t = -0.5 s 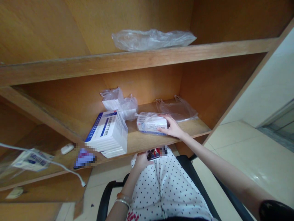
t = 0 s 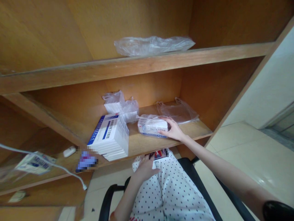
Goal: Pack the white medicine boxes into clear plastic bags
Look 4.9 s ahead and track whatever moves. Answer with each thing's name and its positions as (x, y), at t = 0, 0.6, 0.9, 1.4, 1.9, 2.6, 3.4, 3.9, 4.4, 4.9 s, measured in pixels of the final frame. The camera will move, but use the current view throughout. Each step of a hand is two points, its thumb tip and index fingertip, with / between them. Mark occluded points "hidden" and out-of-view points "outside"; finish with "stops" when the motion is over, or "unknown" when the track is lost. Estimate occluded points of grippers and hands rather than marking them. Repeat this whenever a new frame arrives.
bagged bundle of white medicine boxes: (153, 125) (152, 109) (129, 98) (126, 102) stops
left hand: (160, 170)/(159, 160) (151, 130)/(148, 123) (145, 120)/(142, 116) (137, 121)/(136, 118) (136, 122)/(132, 114) (136, 121)/(130, 113) (135, 120)/(128, 113) (139, 121)/(129, 113) (139, 122)/(130, 114) (140, 121)/(136, 116)
right hand: (159, 132)/(160, 119) (157, 109)/(163, 106) (131, 99)/(139, 94) (138, 116)/(139, 111) (138, 122)/(133, 113) (140, 121)/(136, 112) (140, 121)/(136, 112) (142, 119)/(139, 115) (149, 115)/(147, 114) (167, 114)/(169, 114)

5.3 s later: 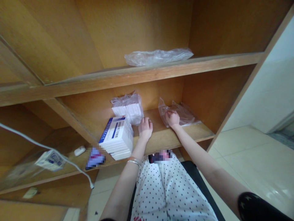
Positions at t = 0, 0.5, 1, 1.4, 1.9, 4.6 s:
clear plastic bag: (175, 114) (161, 119) (157, 119) (157, 121) (156, 122) (158, 118)
left hand: (150, 122)/(149, 119) (149, 123)/(144, 114) (149, 123)/(148, 115) (152, 124)/(151, 118) (151, 124)/(153, 123) (148, 120)/(149, 122)
right hand: (167, 113)/(166, 114) (159, 118)/(157, 118) (165, 117)/(164, 114) (164, 116)/(163, 115) (162, 118)/(161, 115) (169, 113)/(168, 112)

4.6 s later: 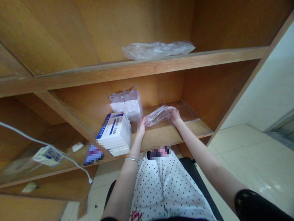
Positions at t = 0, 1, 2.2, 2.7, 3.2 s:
clear plastic bag: (157, 115) (154, 117) (152, 118) (151, 116) (150, 120)
left hand: (146, 117)/(147, 119) (158, 122)/(155, 127) (146, 121)/(142, 118) (153, 124)/(154, 120) (143, 123)/(142, 124)
right hand: (168, 110)/(167, 109) (163, 116)/(160, 117) (159, 122)/(159, 113) (159, 119)/(157, 118) (164, 118)/(160, 117)

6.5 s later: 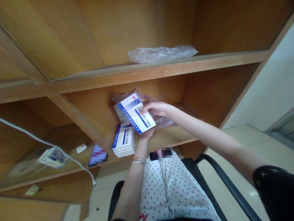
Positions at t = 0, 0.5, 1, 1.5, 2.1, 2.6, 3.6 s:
clear plastic bag: hidden (163, 123) (162, 122) (161, 122) (159, 121) (159, 120) (160, 117)
small stack of white and blue medicine boxes: (136, 114) (157, 114) (160, 118) stops
right hand: (141, 113)/(136, 107) (162, 115)/(151, 104) (162, 119)/(150, 110) (160, 119)/(148, 113) (159, 121)/(149, 114) (166, 107)/(168, 112) (172, 116)/(172, 112)

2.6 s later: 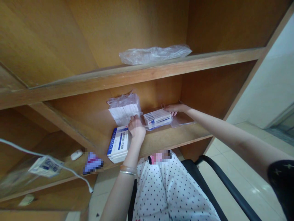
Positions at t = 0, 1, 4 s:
clear plastic bag: (157, 122) (157, 119) (149, 124)
small stack of white and blue medicine boxes: (158, 119) (158, 119) (149, 127)
left hand: (140, 123)/(139, 117) (143, 108)/(145, 109) unknown
right hand: (164, 109)/(165, 114) (170, 117)/(170, 114) (143, 116)/(142, 116)

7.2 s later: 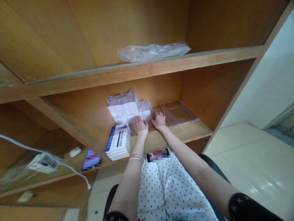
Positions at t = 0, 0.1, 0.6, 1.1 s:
clear plastic bag: (179, 114) (179, 114) (176, 116) (158, 136)
left hand: (144, 122)/(141, 119) (143, 122)/(141, 119) (142, 121)/(141, 119) (150, 124)/(150, 123)
right hand: (153, 118)/(155, 113) (157, 117)/(158, 113) (160, 123)/(162, 119) unknown

